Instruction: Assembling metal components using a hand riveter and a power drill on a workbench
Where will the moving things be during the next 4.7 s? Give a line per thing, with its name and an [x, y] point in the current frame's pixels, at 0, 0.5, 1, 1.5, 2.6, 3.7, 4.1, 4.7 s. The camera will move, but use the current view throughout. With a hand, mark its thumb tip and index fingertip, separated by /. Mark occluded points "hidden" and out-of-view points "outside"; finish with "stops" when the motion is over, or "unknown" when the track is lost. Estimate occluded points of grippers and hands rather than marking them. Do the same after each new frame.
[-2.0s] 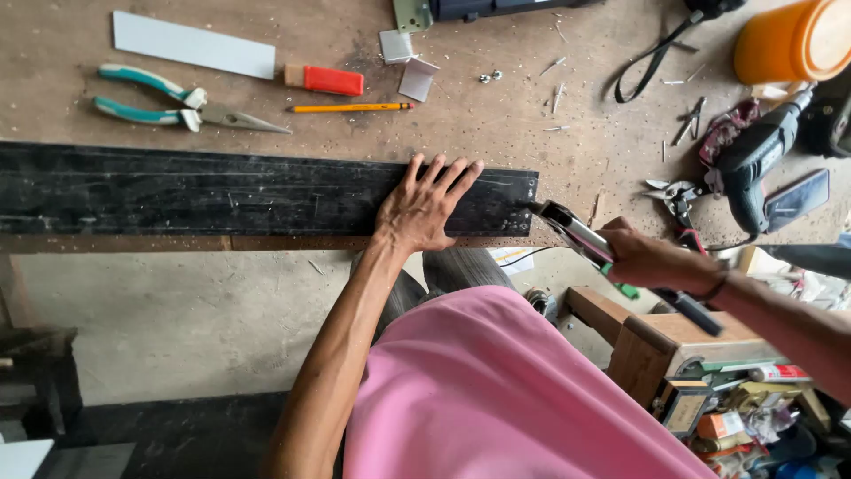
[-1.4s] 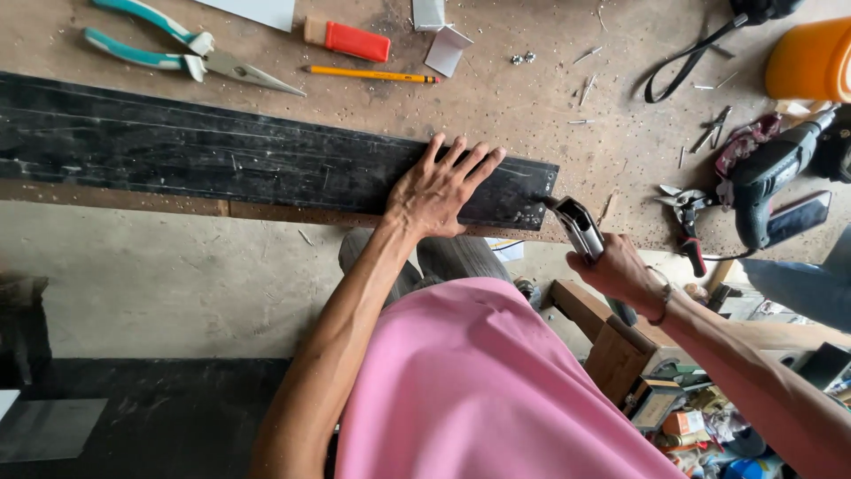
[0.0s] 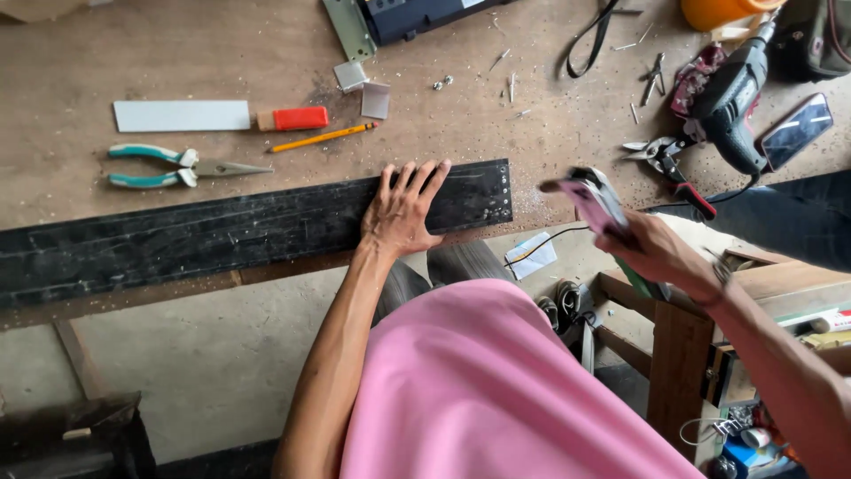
long black metal profile: [219, 237] [219, 237] [228, 243] [256, 247] [225, 238] stops
hand riveter with green and black handles: [614, 226] [639, 254] [621, 141] [621, 141] [707, 144] [611, 193] [598, 199] [602, 193]
small silver blind rivet: [500, 59] [500, 59] [500, 59] [500, 59] [503, 57] [590, 103] [545, 100] hidden
left hand: [447, 238]/[448, 161] [452, 235]/[450, 162] [445, 248]/[464, 179] [473, 254]/[482, 178] [507, 66]/[507, 52] [599, 100]/[590, 74] [649, 209]/[558, 92] [523, 204]/[486, 111]
right hand: [598, 242]/[624, 244] [645, 265]/[645, 271] [561, 184]/[558, 150] [562, 219]/[536, 188] [676, 180]/[693, 170] [613, 200]/[559, 208] [576, 216]/[560, 231] [578, 211]/[599, 223]

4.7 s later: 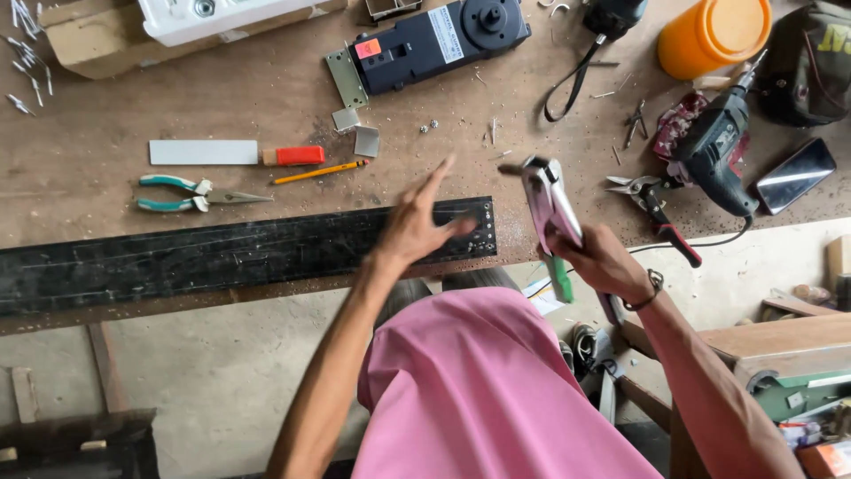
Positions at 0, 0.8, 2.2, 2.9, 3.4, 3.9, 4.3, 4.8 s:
hand riveter with green and black handles: [561, 229] [554, 247] [579, 186] [567, 172] stops
dark teal corded power drill: [711, 144] [711, 144] [711, 144] [724, 125] [707, 137] [754, 226] [785, 248] [755, 391]
maroon and white patterned cloth: [678, 126] [678, 126] [678, 126] [678, 126] [678, 126] [666, 191] [665, 178] [637, 199]
left hand: [481, 236]/[453, 153] [433, 265]/[428, 199] [440, 265]/[430, 197] [481, 229]/[495, 207] [489, 254]/[483, 186] [504, 222]/[478, 191] [572, 206]/[577, 179] [626, 190]/[615, 170]
right hand: [543, 246]/[566, 259] [543, 260]/[563, 270] [565, 210]/[594, 190] [673, 135]/[714, 107] [673, 171]/[747, 105] [725, 222]/[763, 205] [748, 245]/outside [744, 390]/[828, 392]

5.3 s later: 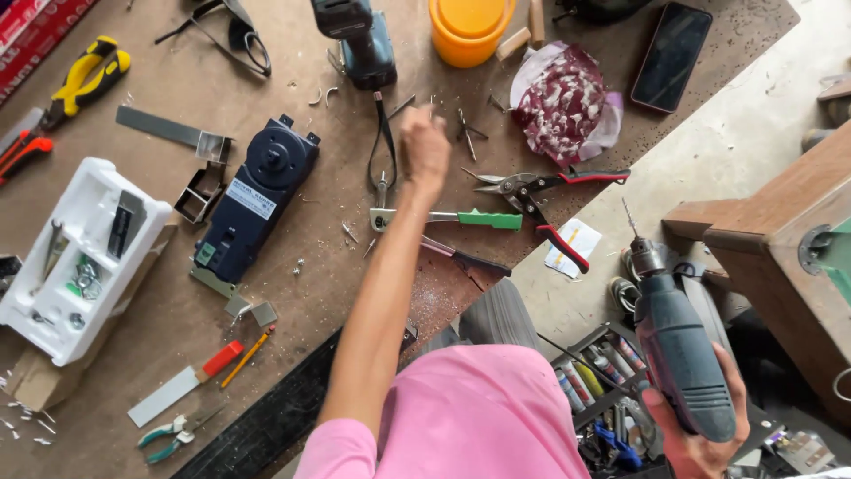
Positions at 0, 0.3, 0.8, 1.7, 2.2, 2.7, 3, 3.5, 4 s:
dark teal corded power drill: [679, 349] [669, 357] [672, 347] [674, 350] [676, 358] [684, 410] [663, 438] [635, 432] [632, 418]
left hand: [440, 119]/[437, 106] [420, 102]/[415, 107] [428, 106]/[428, 102] [409, 130]/[405, 126] [434, 112]/[420, 109] [443, 117]/[423, 112] [589, 271]/[590, 246] [460, 167]/[456, 167] [451, 179]/[448, 178]
right hand: [647, 393]/[716, 349] [636, 400]/[697, 357] [642, 387]/[695, 348] [642, 388]/[692, 349] [645, 397]/[698, 362] [651, 436]/[705, 420] [633, 456]/[678, 447] [610, 452]/[650, 437] [610, 439]/[648, 422]

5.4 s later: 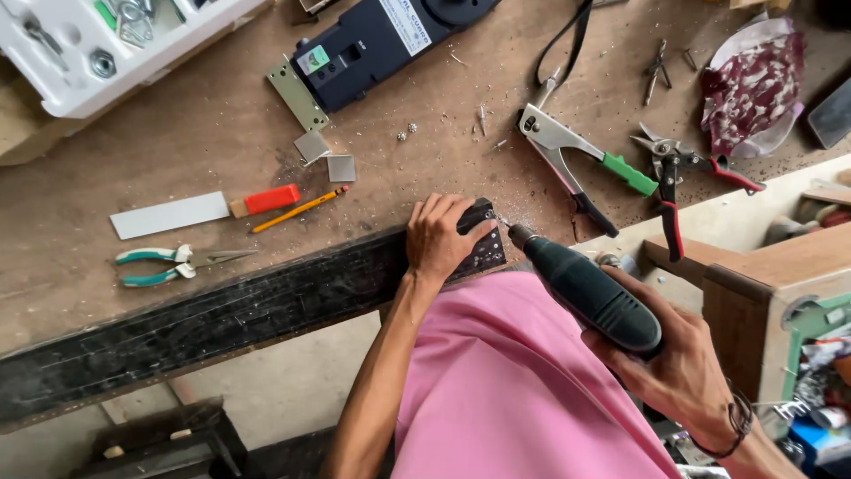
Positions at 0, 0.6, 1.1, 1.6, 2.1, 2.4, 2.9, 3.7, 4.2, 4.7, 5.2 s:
dark teal corded power drill: [585, 290] [579, 297] [575, 293] [567, 291] [538, 268] [529, 266] [530, 257] [540, 267] [541, 287] [537, 278] [524, 258]
left hand: [495, 222]/[475, 202] [492, 218]/[473, 203] [493, 216]/[474, 202] [485, 215]/[470, 204] [494, 276]/[457, 201] [493, 273]/[460, 204] [492, 275]/[460, 207] [487, 281]/[462, 203] stops
right hand: [593, 340]/[603, 276] [580, 353]/[592, 274] [584, 350]/[591, 271] [571, 347]/[579, 266] [543, 316]/[532, 227] [545, 313]/[518, 220] [540, 299]/[517, 218] [545, 316]/[539, 228] [563, 348]/[520, 260] [560, 330]/[525, 244] [555, 294]/[488, 244]

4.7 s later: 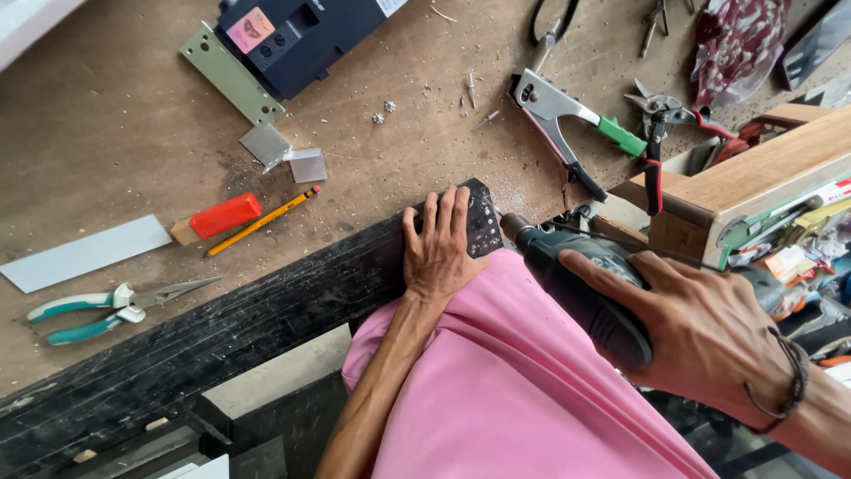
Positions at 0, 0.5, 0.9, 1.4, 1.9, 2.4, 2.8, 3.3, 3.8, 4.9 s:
dark teal corded power drill: [582, 286] [578, 276] [576, 273] [579, 272] [572, 262] [564, 265] [572, 264] [683, 338] [636, 337] [604, 327]
left hand: [488, 258]/[463, 186] [487, 260]/[463, 187] [488, 263]/[463, 188] [488, 262]/[463, 188] [498, 256]/[464, 189] [505, 251]/[462, 185] [499, 248]/[465, 184] [500, 249]/[464, 178] [516, 246]/[469, 172] [512, 244]/[462, 170]
right hand: [609, 338]/[567, 252] [613, 310]/[537, 264] [589, 311]/[546, 247] [595, 311]/[549, 245] [582, 287]/[540, 244] [588, 313]/[557, 221] [584, 302]/[567, 224] [682, 386]/[689, 299] [641, 379]/[644, 305] [615, 372]/[614, 297]

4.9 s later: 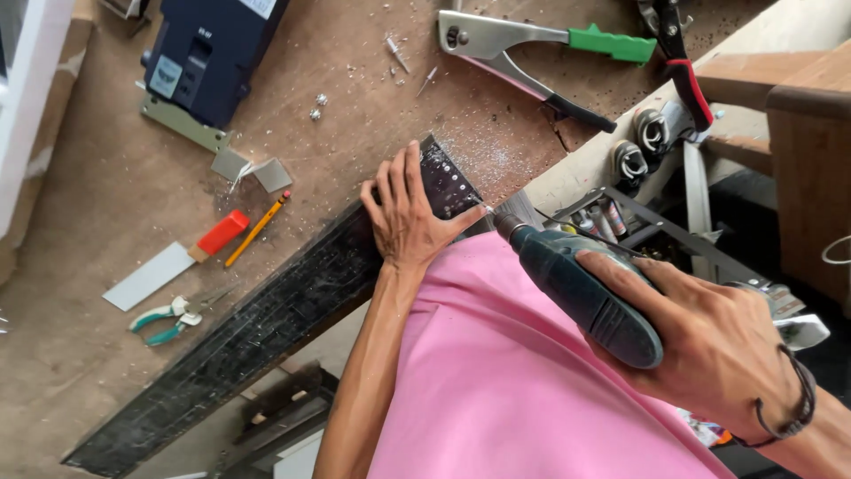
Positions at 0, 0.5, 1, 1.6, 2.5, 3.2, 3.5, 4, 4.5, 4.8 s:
dark teal corded power drill: [578, 290] [566, 298] [564, 297] [561, 299] [543, 293] [539, 299] [542, 313] [544, 302] [534, 277] [522, 285]
right hand: [599, 341]/[585, 253] [586, 347]/[570, 256] [582, 346]/[565, 257] [577, 349]/[563, 258] [575, 348]/[537, 246] [556, 347]/[534, 258] [546, 351]/[538, 274] [561, 358]/[541, 266] [545, 322]/[522, 238] [551, 328]/[502, 249]

